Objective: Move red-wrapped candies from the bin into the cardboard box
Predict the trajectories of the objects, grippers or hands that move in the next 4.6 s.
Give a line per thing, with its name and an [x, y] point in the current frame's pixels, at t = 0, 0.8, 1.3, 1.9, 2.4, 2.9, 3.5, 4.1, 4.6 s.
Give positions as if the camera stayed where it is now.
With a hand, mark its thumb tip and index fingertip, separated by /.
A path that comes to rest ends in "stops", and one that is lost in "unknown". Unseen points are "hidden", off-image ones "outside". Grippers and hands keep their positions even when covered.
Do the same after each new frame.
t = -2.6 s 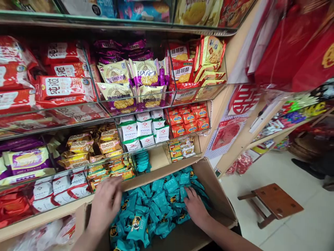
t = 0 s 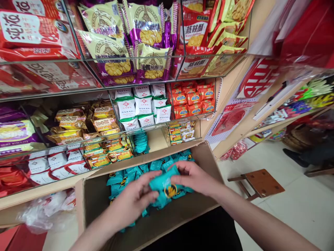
left hand: [155, 190]/[159, 171] [118, 159]/[119, 162] [118, 159]/[119, 162] [118, 157]/[118, 160] [116, 159]/[118, 156] [162, 176]/[159, 182] [157, 175]/[158, 185] [162, 175]/[160, 162] [156, 173]/[159, 169]

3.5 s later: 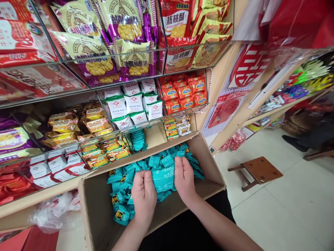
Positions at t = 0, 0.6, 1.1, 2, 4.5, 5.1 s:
left hand: [151, 171]/[152, 181] [155, 170]/[154, 159] [150, 169]/[153, 165] [167, 187]/[160, 171] [112, 159]/[113, 164] [124, 177]/[125, 168]
right hand: [177, 158]/[178, 170] [170, 180]/[173, 179] [172, 169]/[172, 179] [167, 180]/[168, 174] [151, 145]/[150, 144] [167, 172]/[167, 173]

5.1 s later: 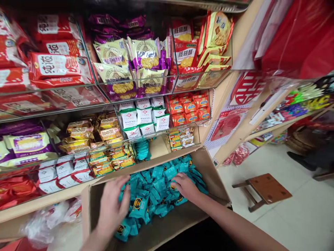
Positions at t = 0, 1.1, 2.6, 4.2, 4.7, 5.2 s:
teal snack packet: [174, 187] [164, 193] [165, 195] hidden hidden hidden
left hand: [132, 183]/[132, 174] [149, 176]/[154, 180] [155, 178]/[160, 182] [119, 163]/[118, 168] stops
right hand: [171, 181]/[171, 183] [176, 176]/[177, 188] [174, 175]/[177, 186] unknown

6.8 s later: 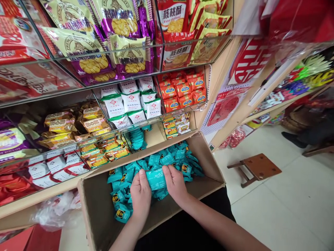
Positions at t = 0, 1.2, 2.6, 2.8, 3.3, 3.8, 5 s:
teal snack packet: [156, 179] [155, 182] [144, 181] [148, 183] [150, 182] [149, 183] [153, 175]
left hand: [144, 171]/[149, 179] [144, 172]/[146, 183] [142, 176]/[132, 173] [139, 176]/[137, 170] [139, 179]/[138, 169] [137, 178]/[140, 182] [142, 172]/[142, 170]
right hand: [165, 168]/[166, 178] [169, 167]/[171, 178] [161, 163]/[161, 173] [163, 161]/[164, 171] [167, 159]/[171, 172] [168, 161]/[171, 173] [161, 174]/[165, 181]

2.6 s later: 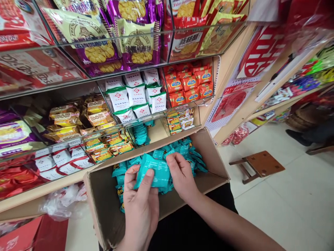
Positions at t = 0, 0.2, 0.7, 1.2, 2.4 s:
teal snack packet: [155, 173] [159, 176] [159, 175] [159, 175] [161, 168]
left hand: [151, 169]/[140, 166] [148, 169]/[144, 163] [147, 171]/[145, 163] [145, 171]/[148, 175] [148, 166]/[148, 163]
right hand: [168, 157]/[168, 167] [171, 155]/[171, 164] [174, 153]/[178, 166] [175, 155]/[178, 167] [168, 167]/[171, 175]

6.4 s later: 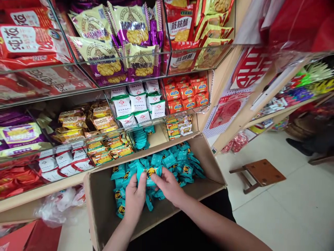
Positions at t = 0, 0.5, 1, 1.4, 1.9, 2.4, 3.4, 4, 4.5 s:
teal snack packet: [150, 175] [160, 173] [155, 177] [158, 180] [157, 181] [152, 173] hidden hidden [146, 134]
right hand: [152, 174]/[154, 176] [171, 163]/[172, 173] [166, 164]/[167, 174] [166, 164]/[168, 175] [158, 166]/[159, 174] [157, 179]/[157, 174] unknown

